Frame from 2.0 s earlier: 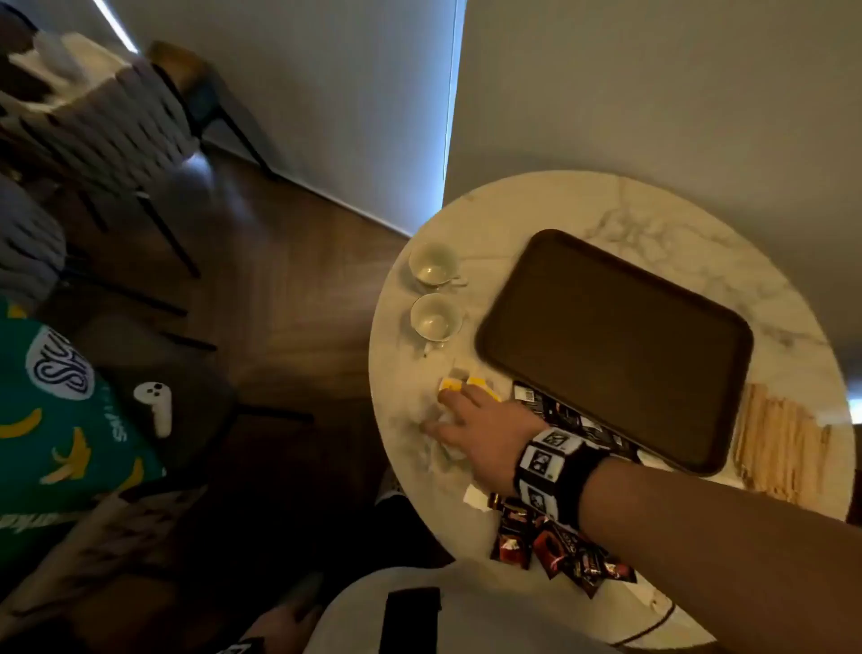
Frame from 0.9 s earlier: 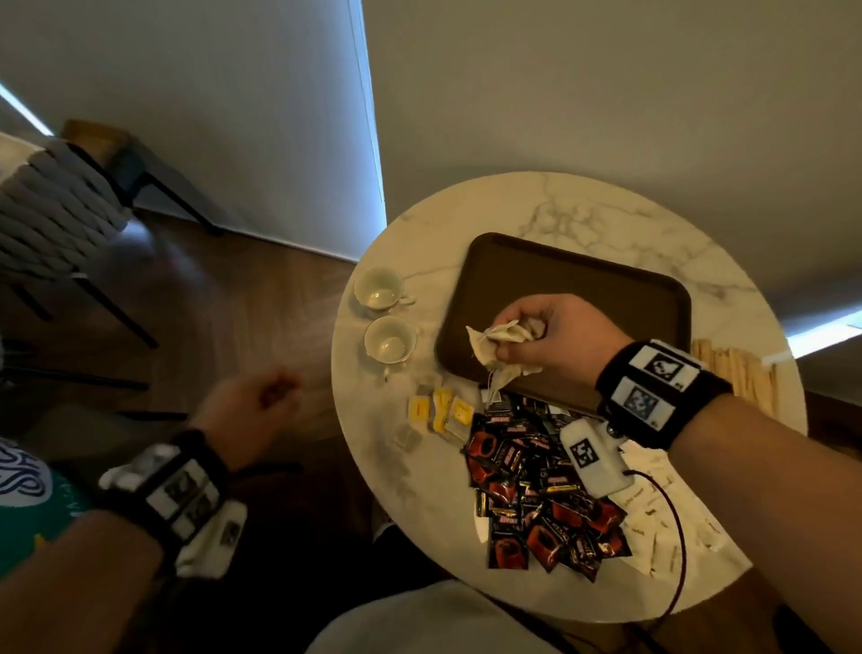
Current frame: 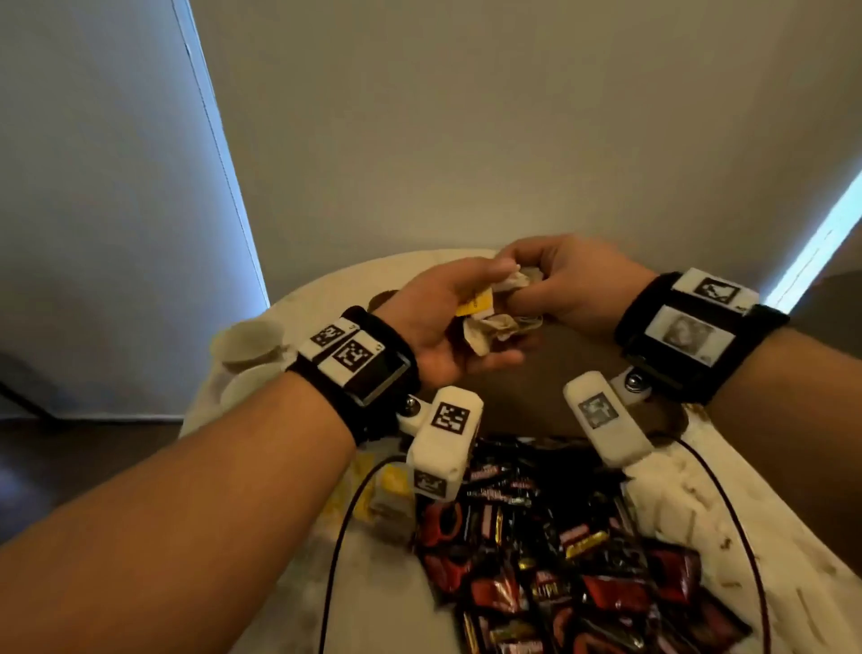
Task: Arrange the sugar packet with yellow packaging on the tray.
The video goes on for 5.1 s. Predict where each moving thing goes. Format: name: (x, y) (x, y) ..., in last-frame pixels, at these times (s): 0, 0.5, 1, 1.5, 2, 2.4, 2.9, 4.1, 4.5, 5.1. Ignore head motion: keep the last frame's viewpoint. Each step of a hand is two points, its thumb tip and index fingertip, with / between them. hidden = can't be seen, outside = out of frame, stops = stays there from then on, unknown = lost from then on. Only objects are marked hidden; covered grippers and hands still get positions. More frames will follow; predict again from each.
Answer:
bunch of tea bags with yellow tags: (493, 316) (490, 312) (483, 274) (436, 317) (422, 301) (403, 287) (390, 291) (342, 288) (342, 289) (396, 299)
white tea bag with yellow tag: hidden hidden hidden (463, 285) (498, 246) (451, 263) (430, 265) (394, 300) (388, 300) hidden
left hand: (519, 276)/(530, 291) (488, 303)/(498, 313) (489, 248)/(512, 258) (452, 287)/(465, 296) (423, 250)/(417, 267) (427, 261)/(414, 263) (410, 270)/(399, 272) (356, 262)/(347, 269) (354, 263)/(347, 269) (407, 281)/(392, 274)
right hand: (502, 307)/(487, 283) (508, 311)/(494, 259) (498, 256)/(493, 236) (476, 266)/(474, 263) (487, 224)/(489, 223) (437, 242)/(442, 245) (439, 278)/(439, 245) (408, 299)/(402, 290) (404, 295)/(404, 293) (381, 261)/(378, 261)

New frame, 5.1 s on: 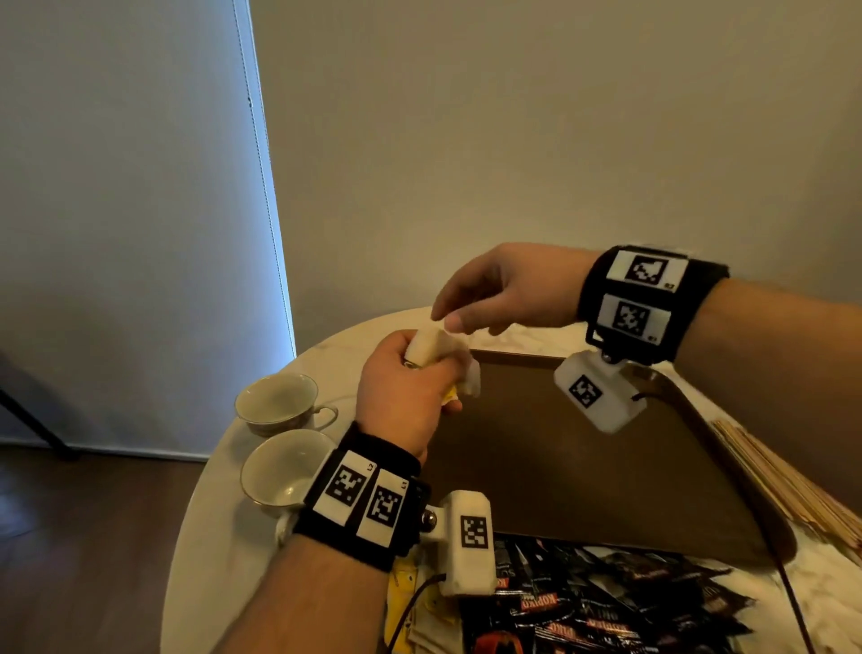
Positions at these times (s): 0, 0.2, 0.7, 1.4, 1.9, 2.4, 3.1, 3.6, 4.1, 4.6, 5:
bunch of tea bags with yellow tags: (443, 359) (448, 362) (428, 366) (435, 362) (411, 352) (395, 348) (377, 343) (395, 347) (413, 348) stops
white tea bag with yellow tag: hidden (431, 342) (455, 312) (470, 312) (467, 331) (434, 325) (422, 368) hidden hidden hidden hidden
white tea bag with yellow tag: hidden hidden hidden hidden hidden hidden hidden hidden (456, 335) (458, 299) (445, 331)
left hand: (463, 344)/(445, 334) (477, 361)/(458, 341) (426, 326)/(426, 327) (450, 332)/(434, 331) (418, 310)/(411, 320) (413, 318)/(394, 321) (395, 317)/(379, 325) (406, 323)/(394, 325) (426, 332)/(412, 327) (414, 322)/(408, 323) (429, 322)/(412, 318)
right hand: (440, 322)/(434, 320) (427, 338)/(437, 335) (457, 314)/(445, 308) (475, 284)/(464, 282) (453, 296)/(442, 289) (448, 335)/(446, 302) (430, 366)/(427, 360) (436, 337)/(434, 342) (460, 341)/(463, 329) (471, 311)/(467, 295) (458, 314)/(454, 310)

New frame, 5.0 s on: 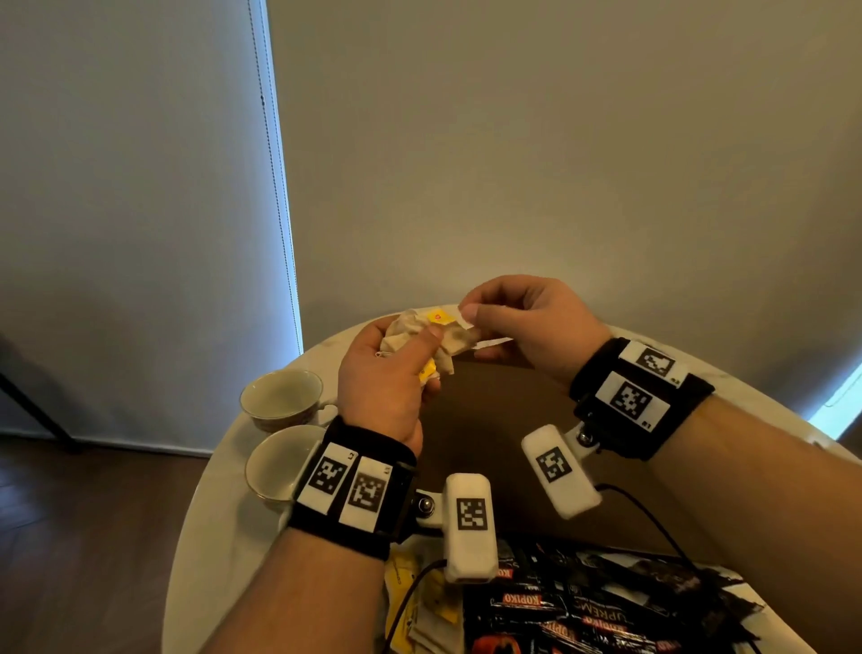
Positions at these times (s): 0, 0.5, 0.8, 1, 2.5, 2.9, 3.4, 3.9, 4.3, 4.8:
bunch of tea bags with yellow tags: (414, 345) (415, 351) (413, 344) (414, 336) (407, 347) (433, 364) (428, 361) (442, 349) (416, 347) (419, 329)
white tea bag with yellow tag: (451, 330) (480, 312) (471, 315) (459, 332) hidden hidden hidden hidden hidden hidden
white tea bag with yellow tag: hidden hidden hidden hidden hidden (462, 368) (509, 349) (489, 369) (491, 333) (461, 322)
left hand: (436, 320)/(419, 316) (426, 315)/(418, 325) (426, 304)/(413, 317) (449, 313)/(409, 307) (410, 320)/(403, 327) (426, 318)/(437, 333) (433, 332)/(429, 338) (474, 352)/(459, 345) (436, 333)/(422, 326) (451, 322)/(436, 309)
right hand: (465, 314)/(461, 309) (483, 290)/(482, 287) (469, 294)/(467, 292) (452, 309)/(449, 306) (446, 354)/(444, 360) (454, 374)/(463, 365) (508, 362)/(505, 329) (486, 358)/(485, 356) (489, 324)/(493, 327) (452, 315)/(473, 321)

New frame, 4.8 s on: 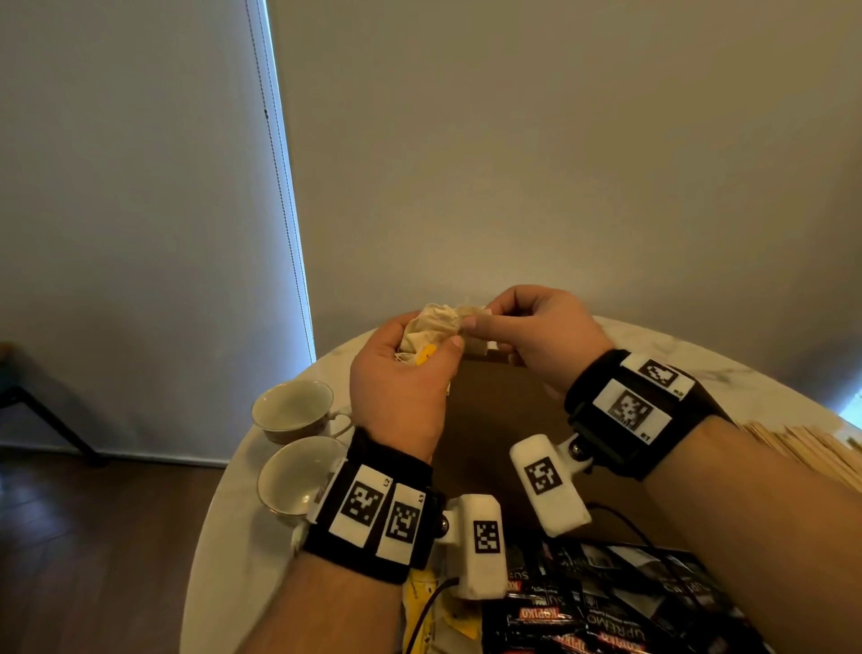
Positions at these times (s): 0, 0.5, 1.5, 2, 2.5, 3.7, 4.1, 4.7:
bunch of tea bags with yellow tags: (427, 336) (415, 337) (391, 335) (433, 355) (450, 372) (387, 338) (385, 338) (395, 343)
white tea bag with yellow tag: (470, 328) (448, 329) (438, 385) hidden hidden hidden (438, 385) (438, 385)
white tea bag with yellow tag: hidden hidden hidden hidden (487, 320) (444, 389) (434, 409) (437, 408)
left hand: (459, 328)/(444, 315) (444, 331)/(424, 321) (408, 326)/(392, 323) (448, 353)/(428, 338) (460, 356)/(459, 341) (409, 327)/(395, 317) (404, 329)/(388, 321) (416, 341)/(399, 327)
right hand: (461, 321)/(482, 326) (464, 317)/(456, 308) (442, 396)/(446, 391) (455, 327)/(451, 347) (501, 294)/(497, 297) (452, 395)/(466, 384) (440, 410)/(448, 400) (459, 403)/(449, 406)

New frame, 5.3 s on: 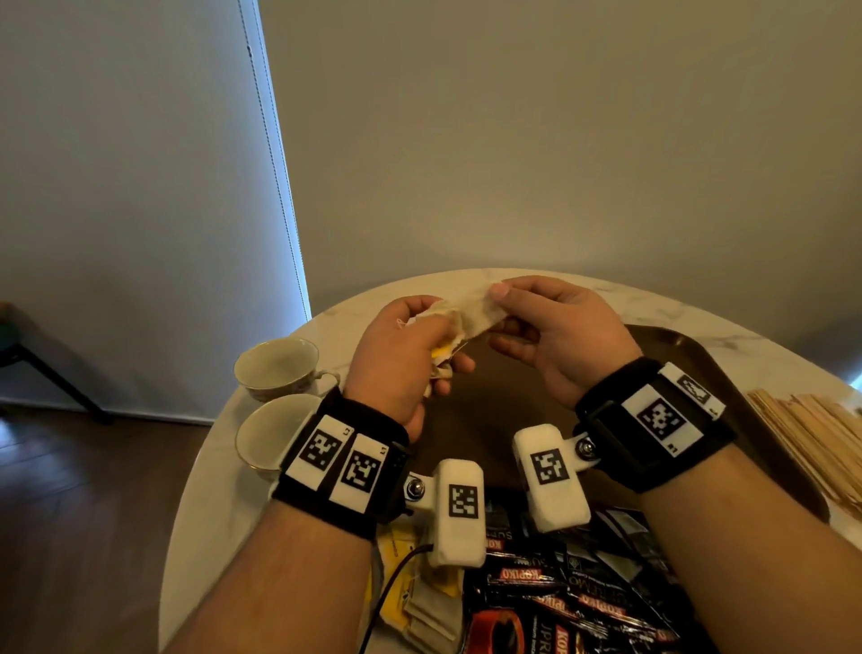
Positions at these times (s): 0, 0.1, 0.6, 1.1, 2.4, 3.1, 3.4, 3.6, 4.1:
bunch of tea bags with yellow tags: (438, 337) (433, 335) (432, 312) (396, 298) (379, 303) (439, 336) (445, 339) (430, 343) (427, 323)
white tea bag with yellow tag: (477, 309) (496, 292) (491, 329) (445, 310) (424, 387) stops
white tea bag with yellow tag: hidden hidden hidden hidden hidden (476, 332) (510, 299) (506, 332) (486, 336)
left hand: (450, 322)/(447, 306) (442, 326)/(443, 306) (477, 312)/(453, 293) (431, 296)/(412, 280) (420, 295)/(395, 284) (480, 351)/(469, 309) (461, 346)/(461, 322) (435, 330)/(442, 313) (470, 328)/(451, 314)
right hand: (495, 289)/(488, 292) (517, 273)/(512, 273) (492, 292)/(491, 254) (463, 325)/(469, 279) (446, 355)/(440, 359) (487, 316)/(483, 318) (529, 280)/(520, 278) (509, 298)/(496, 288) (492, 310)/(487, 294)

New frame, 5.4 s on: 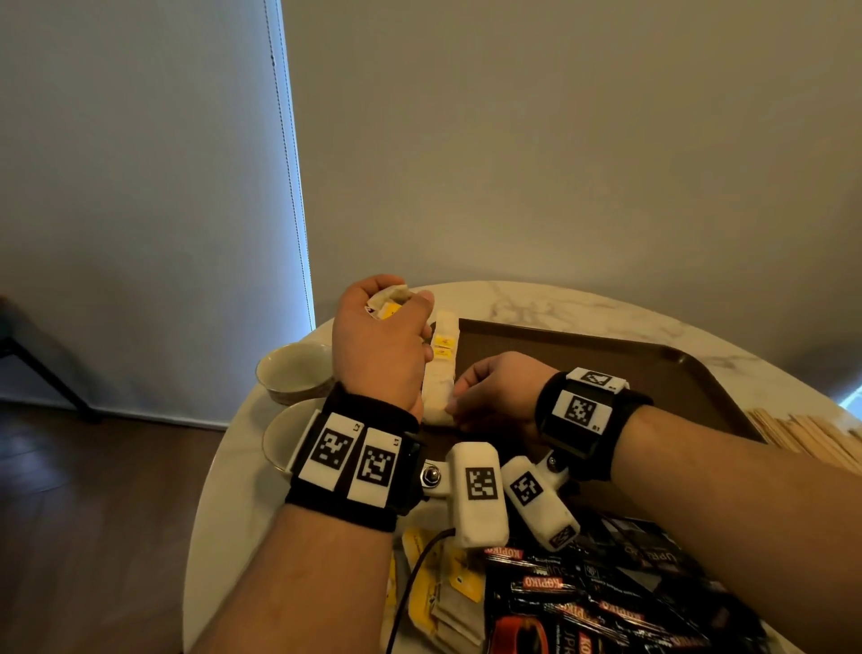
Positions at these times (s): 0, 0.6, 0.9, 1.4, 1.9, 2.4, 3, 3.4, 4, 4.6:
bunch of tea bags with yellow tags: (389, 302) (394, 304) (448, 330) (459, 344) (458, 343) (454, 339) (445, 335) (450, 337) (388, 304) hidden
white tea bag with yellow tag: hidden hidden hidden (508, 336) (516, 347) (492, 363) (514, 357) (497, 358) (443, 424) (433, 435)
left hand: (424, 292)/(400, 277) (429, 294)/(407, 279) (482, 338)/(462, 308) (493, 355)/(486, 323) (502, 343)/(495, 336) (493, 338)/(482, 328) (494, 325)/(488, 324) (493, 329)/(487, 328) (427, 295)/(420, 281) (436, 300)/(437, 300)
right hand: (452, 411)/(450, 402) (470, 402)/(460, 398) (479, 371)/(464, 376) (520, 331)/(515, 326) (522, 342)/(522, 323) (503, 370)/(498, 344) (526, 330)/(529, 330) (511, 354)/(509, 334) (466, 431)/(470, 414) (460, 428)/(449, 426)

